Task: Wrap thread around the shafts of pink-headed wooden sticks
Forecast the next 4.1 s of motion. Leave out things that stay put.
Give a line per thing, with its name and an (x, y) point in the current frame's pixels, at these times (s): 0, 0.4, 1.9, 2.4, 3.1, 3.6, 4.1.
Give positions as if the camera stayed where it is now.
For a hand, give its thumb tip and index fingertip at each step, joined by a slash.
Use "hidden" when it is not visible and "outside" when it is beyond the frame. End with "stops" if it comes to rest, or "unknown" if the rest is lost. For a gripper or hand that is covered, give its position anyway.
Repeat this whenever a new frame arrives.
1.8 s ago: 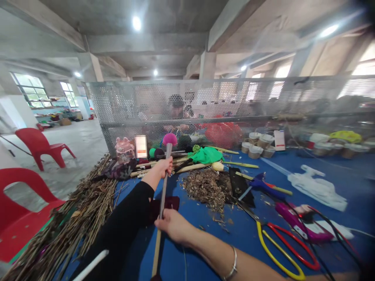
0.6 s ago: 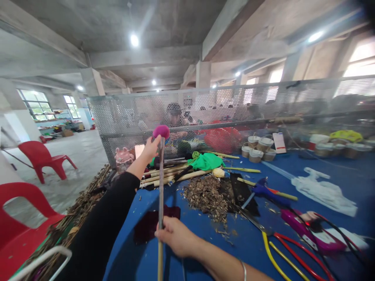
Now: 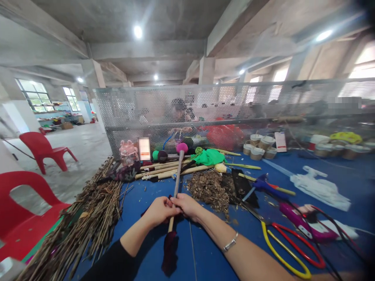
pink-headed wooden stick wrapped in gray thread: (176, 190) (174, 195) (168, 191) (167, 195) (170, 181) stops
bright green yarn bundle: (208, 157) (208, 157) (208, 157) (208, 157) (206, 147) (197, 151) hidden
left hand: (181, 209)/(172, 207) (177, 205)/(177, 210) (169, 197)/(169, 206) (168, 198)/(169, 208) (168, 195)/(170, 210) stops

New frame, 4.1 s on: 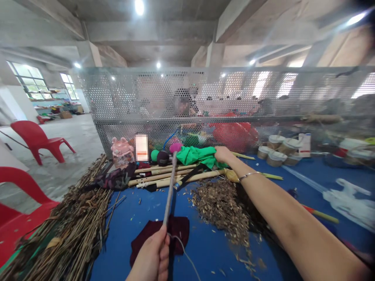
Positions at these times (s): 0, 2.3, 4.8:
pink-headed wooden stick wrapped in gray thread: (169, 199) (170, 216) (170, 210)
left hand: (166, 220)/(168, 242) (169, 230)/(165, 224) outside

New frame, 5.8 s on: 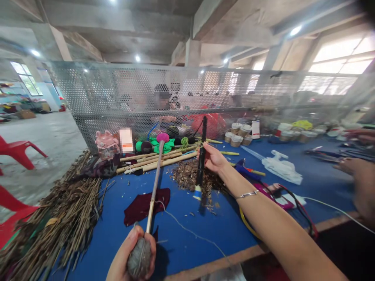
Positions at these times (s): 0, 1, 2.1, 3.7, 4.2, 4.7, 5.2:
gray ball of thread: hidden outside outside (76, 235) (64, 236) (169, 231) (199, 151)
wooden stick wrapped in black thread: (202, 153) (185, 213) hidden hidden hidden hidden hidden

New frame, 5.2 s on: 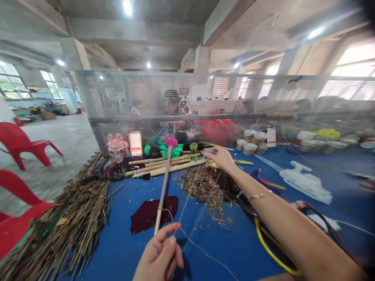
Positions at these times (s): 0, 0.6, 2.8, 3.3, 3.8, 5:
gray ball of thread: (209, 158) (198, 156) hidden hidden hidden hidden
left hand: (177, 233)/(179, 221) (184, 231)/(185, 229) (169, 246)/(166, 261) outside outside (194, 227)/(189, 243)
right hand: (204, 155)/(207, 154) (202, 148)/(201, 141) (170, 189)/(164, 178) (302, 241)/(301, 251) (239, 257)/(239, 261) (194, 190)/(197, 191)

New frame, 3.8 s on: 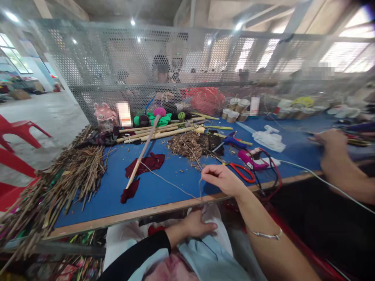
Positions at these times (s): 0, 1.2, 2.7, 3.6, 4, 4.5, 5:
left hand: (219, 226)/(216, 216) (170, 157)/(167, 169) (155, 158)/(153, 163) (154, 150)/(154, 152) (153, 149)/(153, 149) (152, 148)/(154, 150) (129, 136)/(132, 139)
right hand: (202, 176)/(203, 180) (175, 140)/(177, 143) (155, 149)/(159, 155) (155, 146)/(155, 153) (154, 148)/(154, 154) (153, 150)/(154, 156) (151, 154)/(152, 155)

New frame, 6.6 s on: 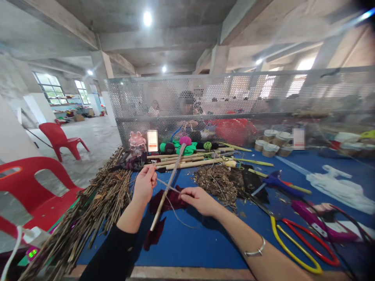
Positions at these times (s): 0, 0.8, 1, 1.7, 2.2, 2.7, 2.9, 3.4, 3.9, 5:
left hand: (155, 166)/(156, 169) (177, 179)/(178, 181) (176, 184)/(176, 186) (177, 197)/(176, 199) (184, 199)/(178, 201) (189, 198)/(183, 199) (187, 200)/(183, 201) (187, 194)/(185, 197) (185, 192)/(185, 195) (183, 188)/(186, 181)
right hand: (181, 196)/(178, 198) (178, 185)/(175, 189) (178, 195)/(176, 197) (182, 194)/(180, 198) (185, 199)/(185, 196) (185, 198)/(184, 194) (184, 199)/(183, 196) (182, 193)/(182, 193) (184, 190)/(184, 190) (187, 183)/(188, 188)

